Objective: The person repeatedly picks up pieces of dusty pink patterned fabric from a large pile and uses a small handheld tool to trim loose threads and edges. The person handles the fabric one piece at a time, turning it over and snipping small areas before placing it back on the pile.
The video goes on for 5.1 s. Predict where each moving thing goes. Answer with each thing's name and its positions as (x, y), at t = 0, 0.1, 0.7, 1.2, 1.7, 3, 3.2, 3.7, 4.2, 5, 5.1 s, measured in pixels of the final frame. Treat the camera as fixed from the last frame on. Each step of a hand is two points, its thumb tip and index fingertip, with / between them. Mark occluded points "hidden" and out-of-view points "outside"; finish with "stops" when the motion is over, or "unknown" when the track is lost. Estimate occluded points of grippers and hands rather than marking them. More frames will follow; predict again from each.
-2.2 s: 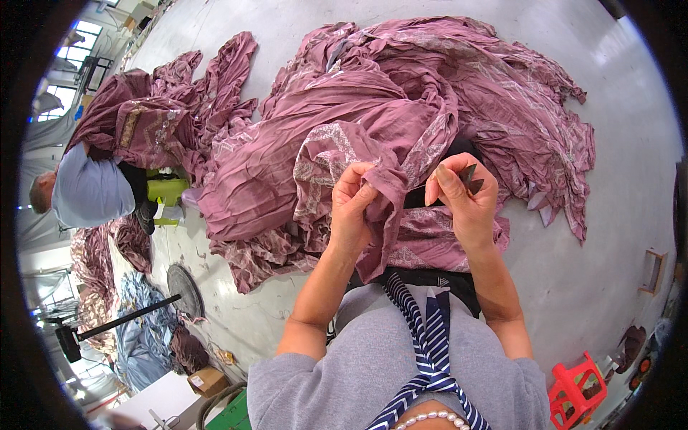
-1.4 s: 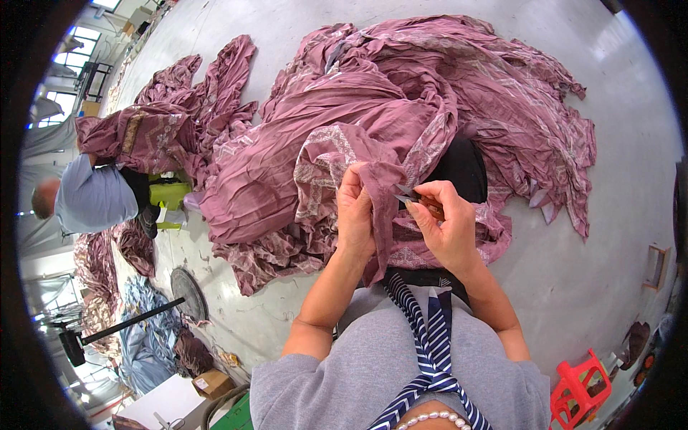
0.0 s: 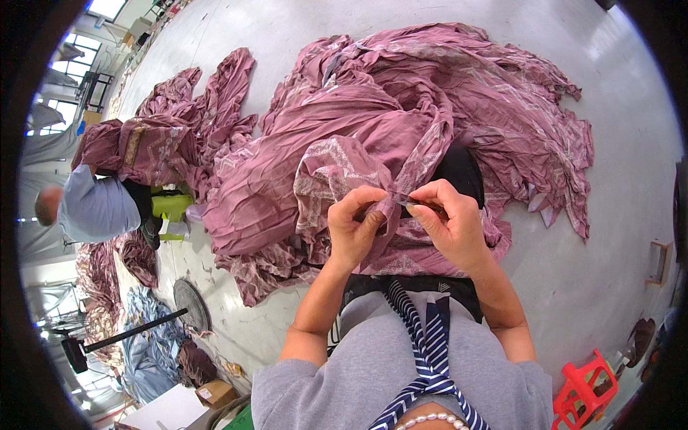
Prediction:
small thread snips: (415, 201) (413, 201) (415, 203) (412, 202) (449, 189) (457, 196) (504, 191) (509, 228) hidden hidden hidden
dusty pink patterned garment: (353, 177) (353, 178) (352, 177) (352, 177) (357, 181) (358, 181) (368, 197) (369, 178) (436, 171) (439, 157) (438, 153)
left hand: (385, 205)/(382, 195) (387, 207)/(383, 196) (383, 204)/(382, 192) (389, 206)/(386, 193) (390, 206)/(393, 192) (388, 229)/(397, 208) (336, 204)/(338, 182) (412, 216)/(419, 206) (484, 214)/(486, 198) (446, 157)/(442, 163) (452, 167)/(448, 171)
right hand: (408, 207)/(418, 198) (407, 208)/(419, 197) (408, 214)/(422, 195) (412, 207)/(424, 194) (427, 195)/(427, 198) (432, 188)/(437, 195) (488, 177)/(487, 186) (500, 227)/(499, 233) (497, 221)/(501, 211) (462, 223)/(480, 207) (465, 205)/(485, 190)

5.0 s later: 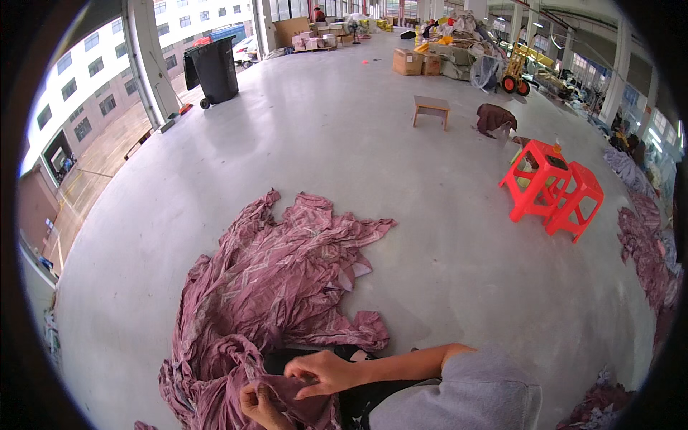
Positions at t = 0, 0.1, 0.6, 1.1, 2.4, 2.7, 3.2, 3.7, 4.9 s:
small thread snips: hidden hidden hidden (315, 349) (293, 371) (290, 376) (289, 381) (305, 373) (290, 379)
dusty pink patterned garment: (253, 392) (249, 393) (281, 412) (280, 425) outside stops
left hand: (259, 383)/(262, 387) (266, 384)/(269, 387) (256, 398)/(252, 388) (255, 403)/(244, 398) (293, 394)/(281, 391) (286, 395)/(274, 392) (288, 396)/(275, 395) (271, 399)/(267, 391) (269, 398)/(279, 389)
right hand: (300, 397)/(296, 379) (288, 391)/(282, 373) (290, 367)/(290, 366) (306, 364)/(304, 363) (284, 388)/(284, 384) (293, 380)/(289, 368) (292, 382)/(288, 370) (296, 385)/(293, 381) (294, 384)/(291, 372)

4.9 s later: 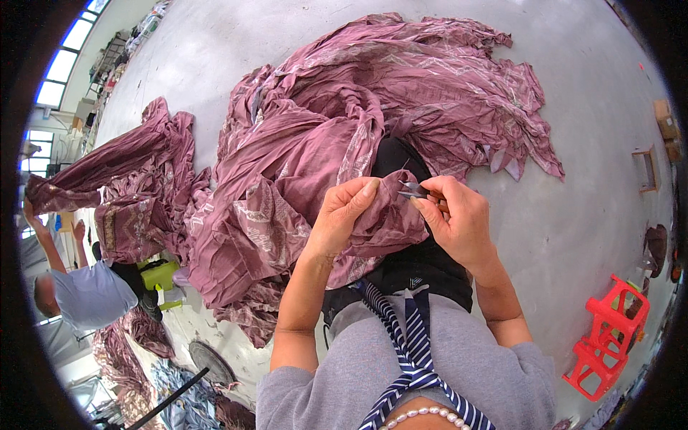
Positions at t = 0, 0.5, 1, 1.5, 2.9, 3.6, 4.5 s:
small thread snips: (417, 191) (413, 188) (413, 189) hidden (482, 150) (447, 178) (443, 174)
dusty pink patterned garment: (312, 202) (310, 202) (308, 203) (272, 214) (240, 268) stops
dusty pink patterned garment: hidden hidden hidden hidden (451, 115) (448, 136) (336, 200)
left hand: (370, 184)/(387, 185) (366, 187)/(387, 187) (366, 189)/(385, 189) (207, 220)/(178, 213) (212, 269)/(206, 262) (451, 221)/(443, 193) (281, 261)/(290, 255)
right hand: (414, 201)/(427, 188) (409, 197)/(421, 180) (410, 193)/(421, 177) (490, 128)/(485, 131) (474, 154)/(474, 152) (429, 210)/(426, 193) (426, 178)/(430, 175)

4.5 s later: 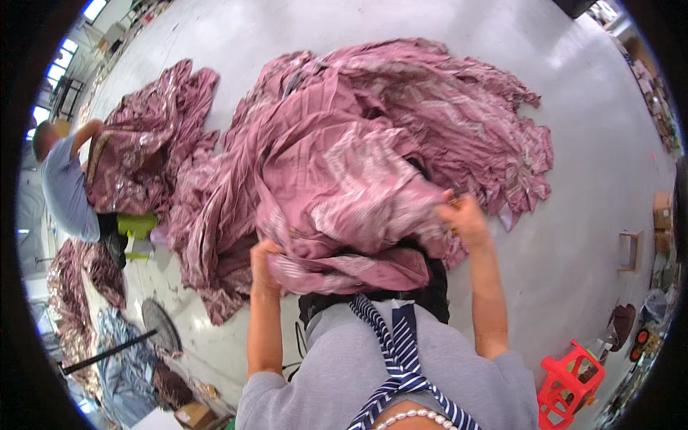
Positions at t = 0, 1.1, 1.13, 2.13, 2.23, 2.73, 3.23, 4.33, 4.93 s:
small thread snips: (454, 204) (403, 204) (403, 204) (407, 229) (408, 228) (403, 236) (414, 250) (412, 234) (376, 222)
dusty pink patterned garment: (349, 199) (360, 190) (361, 191) (362, 195) (361, 195) (360, 195) (360, 195) (361, 197) (353, 187)
left hand: (276, 243)/(285, 240) (380, 259)/(380, 241) (380, 264)/(382, 244) (364, 257)/(369, 248) (365, 260)/(370, 250) (364, 263)/(368, 252) (358, 256)/(364, 244) (356, 259)/(364, 247) (344, 242)/(341, 236)
right hand: (438, 203)/(440, 202) (394, 209)/(397, 213) (393, 207)/(396, 211) (385, 237)/(385, 240) (385, 238)/(387, 242) (382, 242)/(384, 245) (400, 248)/(403, 244) (400, 240)/(407, 229) (357, 235)/(355, 234)

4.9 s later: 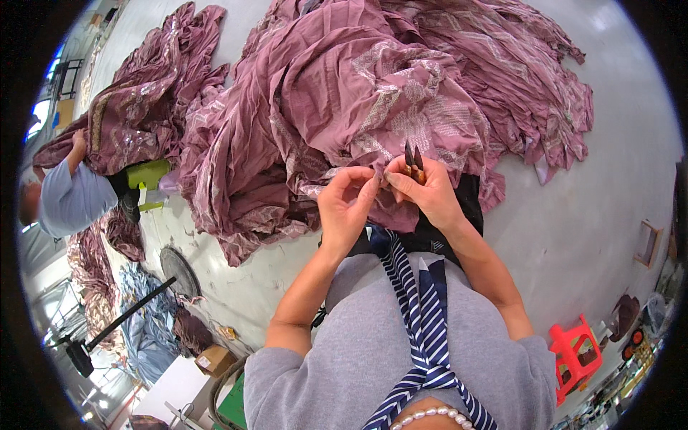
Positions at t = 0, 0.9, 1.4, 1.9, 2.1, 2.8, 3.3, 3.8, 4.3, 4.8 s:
small thread snips: (414, 162) (400, 173) (423, 156) (435, 156) (420, 166) (495, 148) (450, 178) (479, 58) (441, 157) (420, 177)
dusty pink patterned garment: (387, 118) (386, 117) (384, 118) (381, 113) (384, 113) (381, 123) (407, 119) (391, 120) (377, 122) (382, 116)
left hand: (375, 183)/(371, 175) (382, 179)/(377, 165) (362, 170)/(373, 166) (375, 169)/(384, 164) (375, 169)/(387, 164) (285, 148)/(291, 137) (360, 161)/(362, 146) (351, 138)/(364, 131) (340, 111)/(350, 107) (389, 162)/(390, 147)
right hand: (391, 177)/(388, 175) (402, 177)/(395, 159) (403, 161)/(407, 171) (423, 162)/(434, 149) (420, 175)/(431, 162) (475, 137)/(486, 127) (439, 182)/(448, 174) (457, 65)/(453, 64) (415, 153)/(430, 142) (416, 177)/(420, 159)

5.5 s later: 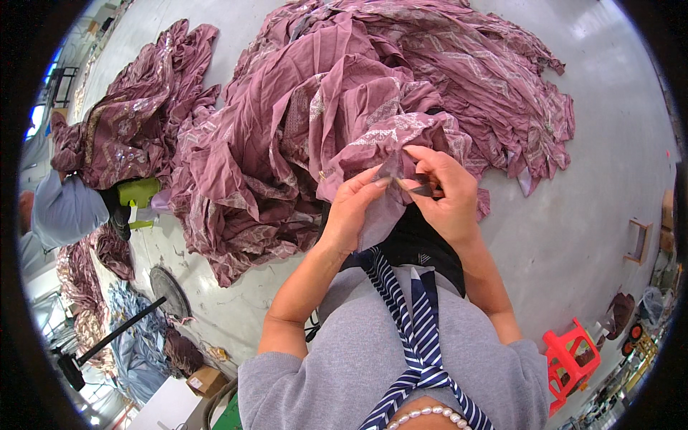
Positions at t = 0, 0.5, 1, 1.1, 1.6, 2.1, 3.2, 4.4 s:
small thread snips: (423, 185) (455, 156) (432, 165) (429, 162) (440, 185) (416, 191) (487, 175) (496, 179)
left hand: (382, 183)/(397, 164) (385, 177)/(397, 164) (395, 179)/(405, 168) (399, 183)/(407, 170) (376, 167)/(389, 156) (383, 158)/(398, 156) (384, 155)/(398, 155) (361, 216)/(366, 208)
right hand: (412, 181)/(412, 156) (427, 148)/(436, 142) (423, 170)/(437, 156) (424, 170)/(439, 156) (411, 192)/(431, 164) (414, 188)/(413, 175) (482, 165)/(483, 153) (482, 175)/(487, 173)

